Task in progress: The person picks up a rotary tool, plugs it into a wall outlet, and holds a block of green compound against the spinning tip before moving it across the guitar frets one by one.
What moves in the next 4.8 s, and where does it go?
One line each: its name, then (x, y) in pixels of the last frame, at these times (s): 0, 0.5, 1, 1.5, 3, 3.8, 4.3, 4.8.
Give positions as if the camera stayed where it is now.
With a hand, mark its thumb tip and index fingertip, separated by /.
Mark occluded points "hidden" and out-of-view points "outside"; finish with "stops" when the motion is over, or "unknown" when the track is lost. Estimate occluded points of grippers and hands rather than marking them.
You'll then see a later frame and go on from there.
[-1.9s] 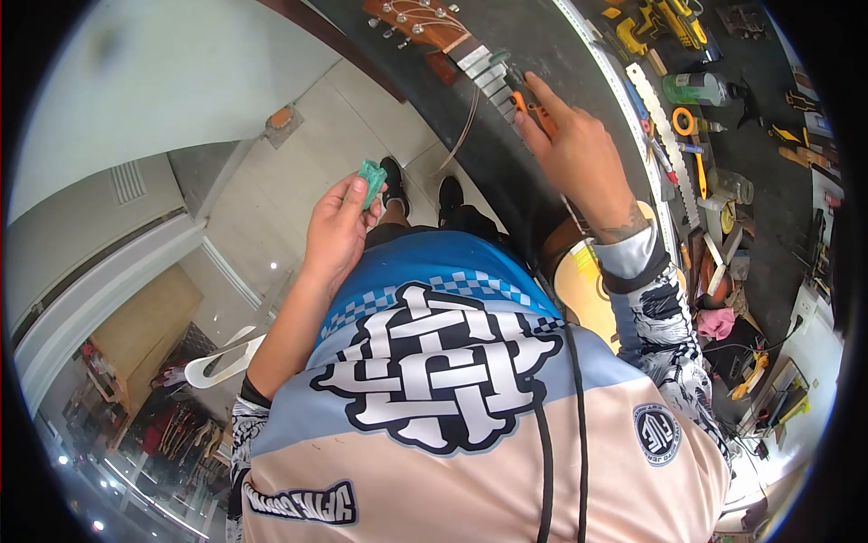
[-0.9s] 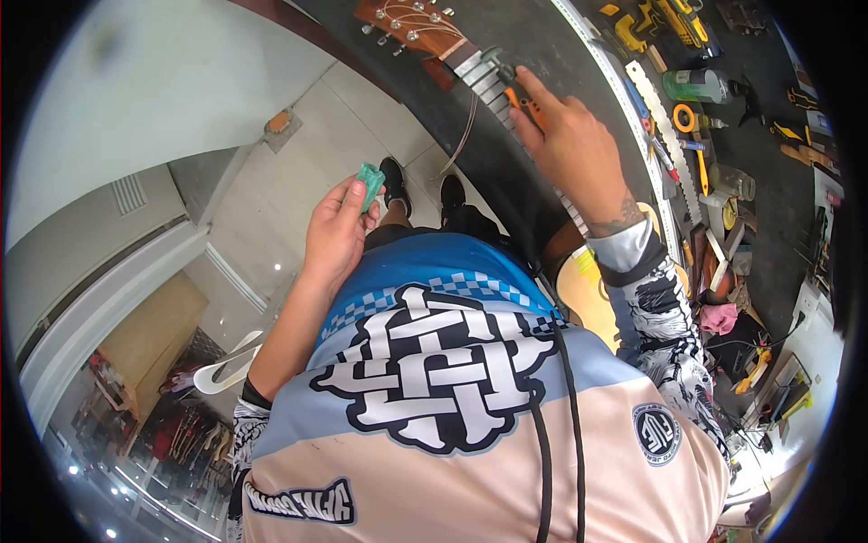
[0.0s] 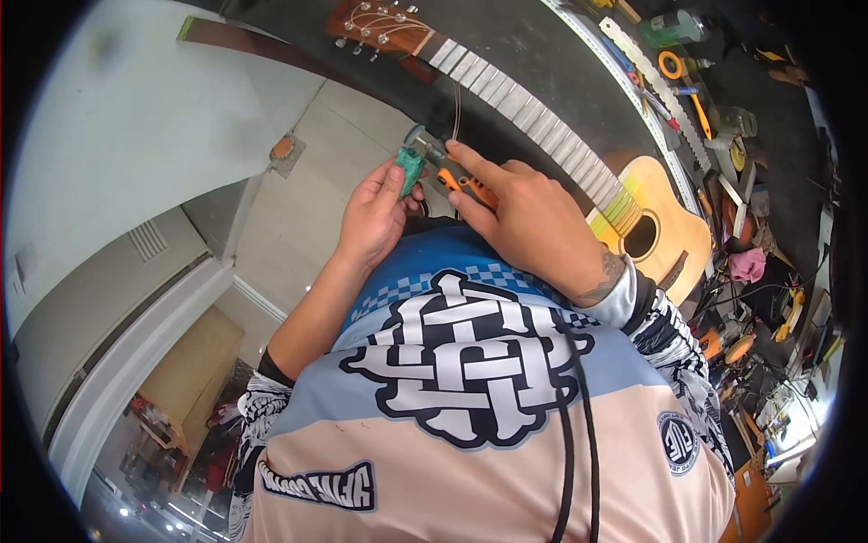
orange and black rotary tool: (458, 178) (479, 193) (508, 113) (519, 102) (771, 332) (744, 334) (507, 176) (505, 190)
green polishing compound block: (408, 168) (416, 177) (414, 184) (409, 187) (428, 220) (452, 211) (439, 176) (440, 178)
left hand: (394, 166)/(420, 160) (398, 175)/(423, 174) (398, 183)/(420, 180) (393, 185)/(416, 183) (408, 218)/(435, 215) (432, 209)/(457, 202) (424, 177)/(448, 168) (423, 177)/(447, 171)
right hand: (462, 201)/(459, 151) (482, 212)/(479, 164) (513, 131)/(505, 90) (519, 115)/(515, 73) (768, 344)/(789, 304) (732, 345)/(764, 311) (507, 200)/(498, 148) (507, 210)/(495, 160)

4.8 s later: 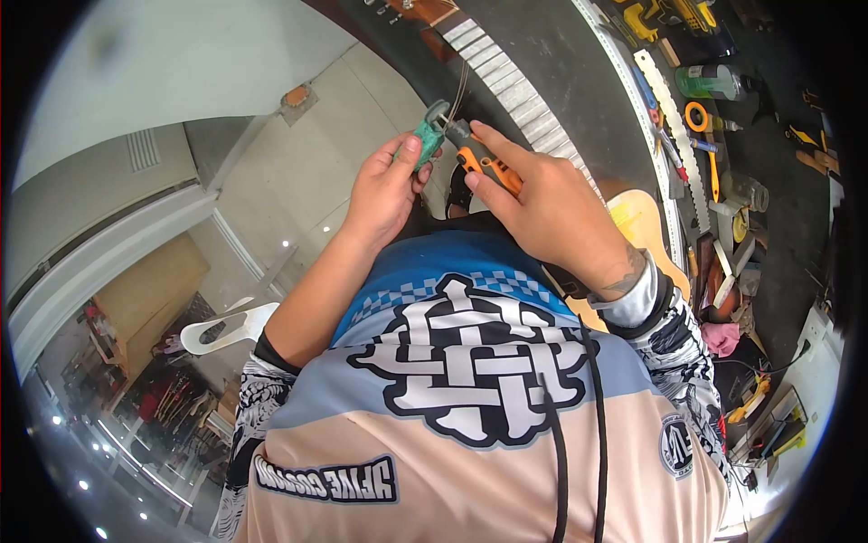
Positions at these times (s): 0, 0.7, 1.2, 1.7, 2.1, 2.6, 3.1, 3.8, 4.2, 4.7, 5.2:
orange and black rotary tool: (486, 163) (498, 161) (540, 98) (522, 120) (552, 102) (496, 167) (502, 168) (548, 138) (572, 131) (511, 190) (551, 160)
green polishing compound block: (427, 141) (428, 142) (424, 144) (423, 147) (423, 149) (435, 149) (433, 151) (432, 158) (437, 160) (451, 160) (444, 160)
right hand: (481, 182)/(485, 133) (495, 180)/(498, 133) (532, 112)/(538, 72) (520, 136)/(523, 92) (544, 115)/(550, 74) (495, 187)/(494, 134) (501, 185)/(503, 135) (542, 152)/(548, 107) (563, 146)/(570, 102) (509, 208)/(510, 156) (543, 179)/(549, 132)

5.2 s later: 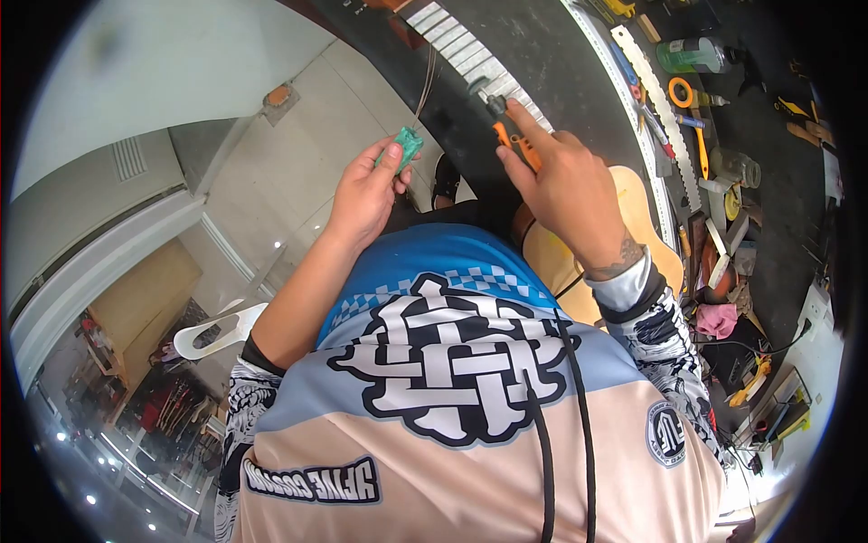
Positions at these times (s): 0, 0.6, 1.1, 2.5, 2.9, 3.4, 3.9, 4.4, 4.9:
orange and black rotary tool: (515, 138) (535, 127) (535, 149) (524, 163) (553, 140) (560, 169) (486, 243) (558, 194) (535, 180)
green polishing compound block: (406, 147) (410, 151) (414, 155) (427, 170) (424, 167) (438, 163) (434, 196) (423, 219) (433, 201)
right hand: (508, 159)/(511, 109) (527, 142)/(534, 95) (525, 165)/(532, 111) (521, 179)/(525, 132) (545, 155)/(553, 111) (547, 190)/(557, 138) (479, 264)/(490, 208) (548, 210)/(558, 163) (533, 196)/(535, 152)

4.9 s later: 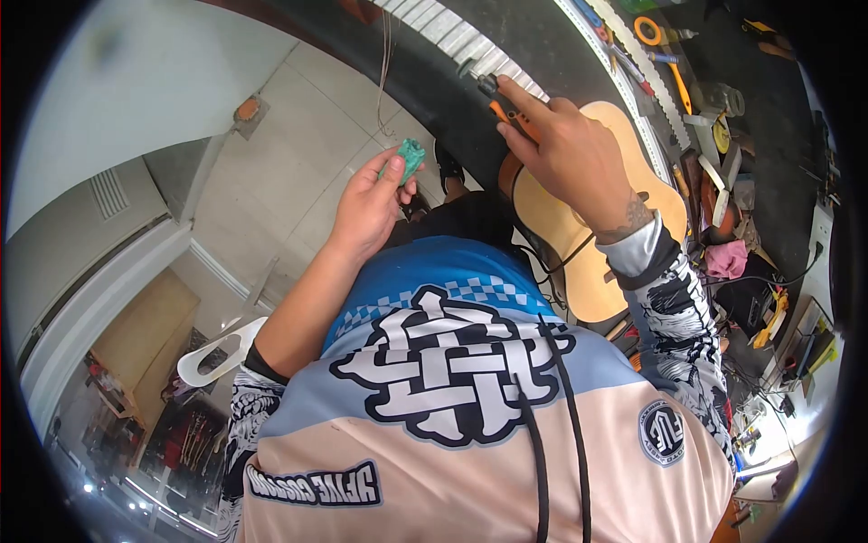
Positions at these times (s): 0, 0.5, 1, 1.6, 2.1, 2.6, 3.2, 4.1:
orange and black rotary tool: (511, 114) (520, 107) (554, 90) (506, 158) (499, 174) (530, 134) (542, 118) (537, 160)
green polishing compound block: (408, 159) (413, 156) (416, 155) (432, 142) (430, 148) (432, 150) (432, 147) (445, 146)
left hand: (394, 155)/(416, 150) (398, 153)/(420, 148) (402, 150)/(424, 147) (417, 139)/(440, 133) (415, 143)/(437, 134) (417, 145)/(438, 140) (418, 142)/(439, 137) (428, 144)/(450, 137)
right hand: (512, 131)/(506, 85) (519, 122)/(518, 78) (548, 99)/(549, 56) (504, 181)/(502, 129) (497, 193)/(496, 137) (529, 151)/(529, 106) (538, 133)/(540, 91) (536, 181)/(535, 128)

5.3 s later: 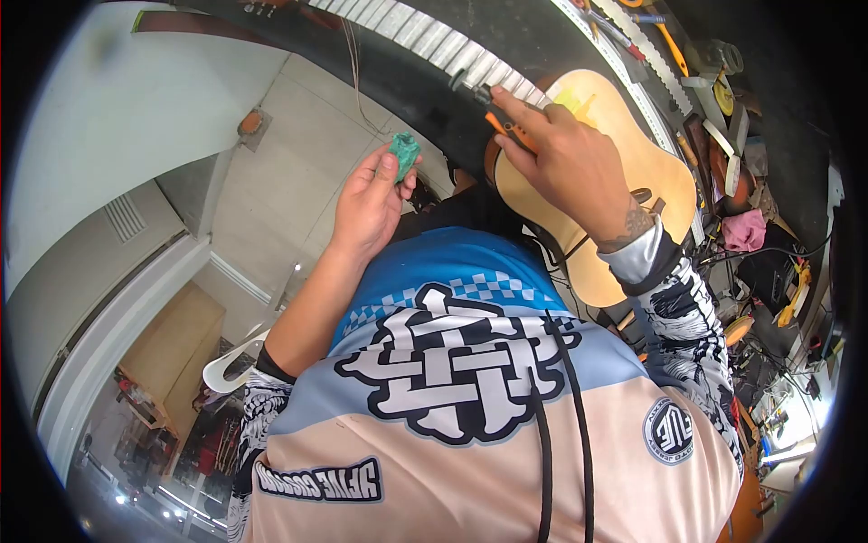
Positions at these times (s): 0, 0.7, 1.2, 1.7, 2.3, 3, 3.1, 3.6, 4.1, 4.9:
orange and black rotary tool: (509, 126) (513, 114) (537, 87) (504, 148) (479, 196) (518, 143) (517, 144) (527, 131) (545, 108) (505, 186)
green polishing compound block: (403, 153) (404, 146) (409, 142) (414, 144) (397, 187) (413, 186) (415, 187) (413, 183) (413, 177) (438, 166)
left hand: (383, 154)/(410, 144) (385, 146)/(410, 135) (390, 141)/(413, 129) (390, 144)/(420, 133) (378, 185)/(406, 170) (394, 189)/(416, 172) (397, 190)/(418, 172) (395, 185)/(417, 168) (393, 179)/(416, 163) (421, 163)/(443, 148)
right hand: (510, 143)/(500, 94) (515, 132)/(509, 87) (532, 102)/(531, 59) (502, 172)/(496, 114) (480, 215)/(480, 158) (517, 159)/(510, 113) (516, 161)/(508, 115) (524, 148)/(519, 103) (543, 121)/(539, 76) (508, 207)/(501, 155)

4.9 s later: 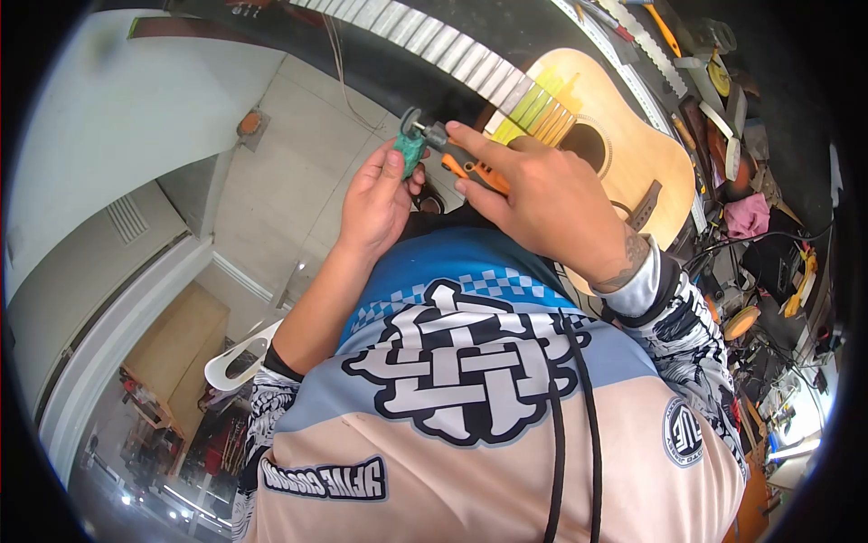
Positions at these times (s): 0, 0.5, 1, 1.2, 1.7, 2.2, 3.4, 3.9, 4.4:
orange and black rotary tool: (469, 166) (494, 148) (512, 127) (510, 129) (530, 101) (530, 120) (538, 124) (529, 137) (549, 110)
left hand: (389, 150)/(414, 134) (391, 155)/(417, 142) (388, 156)/(413, 145) (389, 157)/(413, 143) (388, 156)/(412, 144) (394, 153)/(418, 140) (400, 154)/(424, 143) stops
right hand: (473, 188)/(464, 133) (496, 169)/(490, 116) (514, 144)/(504, 99) (514, 146)/(500, 97) (530, 117)/(523, 70) (529, 139)/(521, 86) (534, 145)/(529, 99) (533, 154)/(521, 106) (546, 126)/(543, 82)

